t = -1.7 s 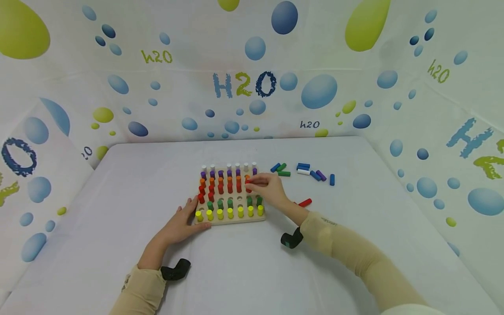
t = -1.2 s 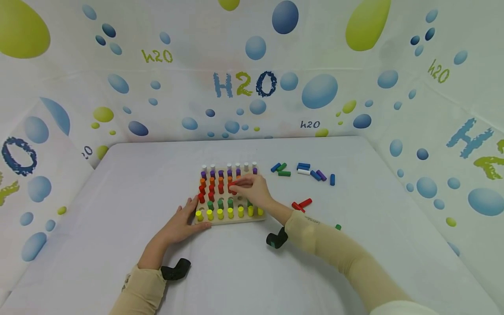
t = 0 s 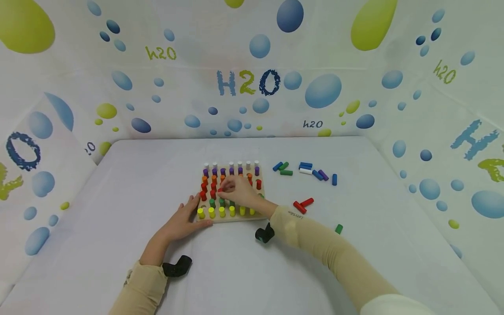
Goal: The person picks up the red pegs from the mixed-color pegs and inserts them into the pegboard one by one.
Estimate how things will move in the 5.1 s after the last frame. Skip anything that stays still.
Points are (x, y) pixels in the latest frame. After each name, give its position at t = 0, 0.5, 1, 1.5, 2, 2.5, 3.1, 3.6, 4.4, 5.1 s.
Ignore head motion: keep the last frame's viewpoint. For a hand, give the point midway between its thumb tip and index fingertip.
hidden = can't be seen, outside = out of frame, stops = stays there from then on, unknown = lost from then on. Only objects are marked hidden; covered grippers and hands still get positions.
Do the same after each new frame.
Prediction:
right hand: (214, 192) (215, 194) (218, 191) (232, 188) (251, 186) (265, 186) (282, 189) (287, 197) (287, 208) (286, 199)

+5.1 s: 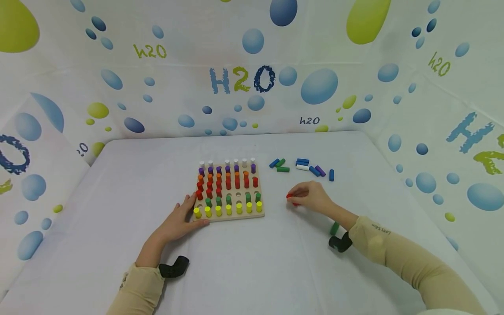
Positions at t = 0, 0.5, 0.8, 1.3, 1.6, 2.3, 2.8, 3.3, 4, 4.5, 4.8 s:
red wooden peg: (293, 200) (287, 186) (278, 184) (263, 184) (251, 184) (231, 188) (228, 191) stops
right hand: (282, 197) (279, 183) (272, 179) (255, 179) (244, 179) (223, 184) (220, 188) (220, 191) (224, 188) (239, 181) (248, 181)

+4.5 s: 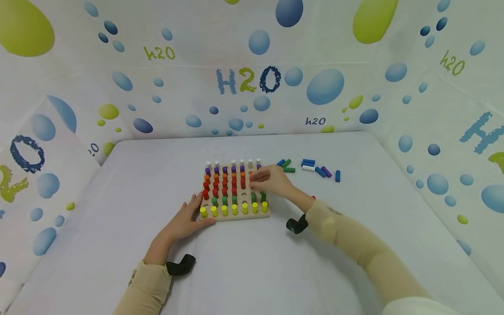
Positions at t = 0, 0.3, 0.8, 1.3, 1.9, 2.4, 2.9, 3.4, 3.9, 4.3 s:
right hand: (244, 182) (254, 182) (267, 182) (278, 183) (283, 187) (287, 191) (293, 194) (297, 200) (298, 203) (297, 204)

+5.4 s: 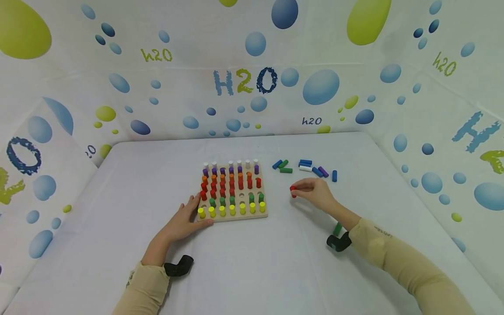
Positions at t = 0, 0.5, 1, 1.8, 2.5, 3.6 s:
red wooden peg: (294, 192) (285, 189) (277, 188) (267, 187) (252, 185) hidden
right hand: (286, 190) (278, 186) (270, 185) (260, 184) (246, 182) unknown

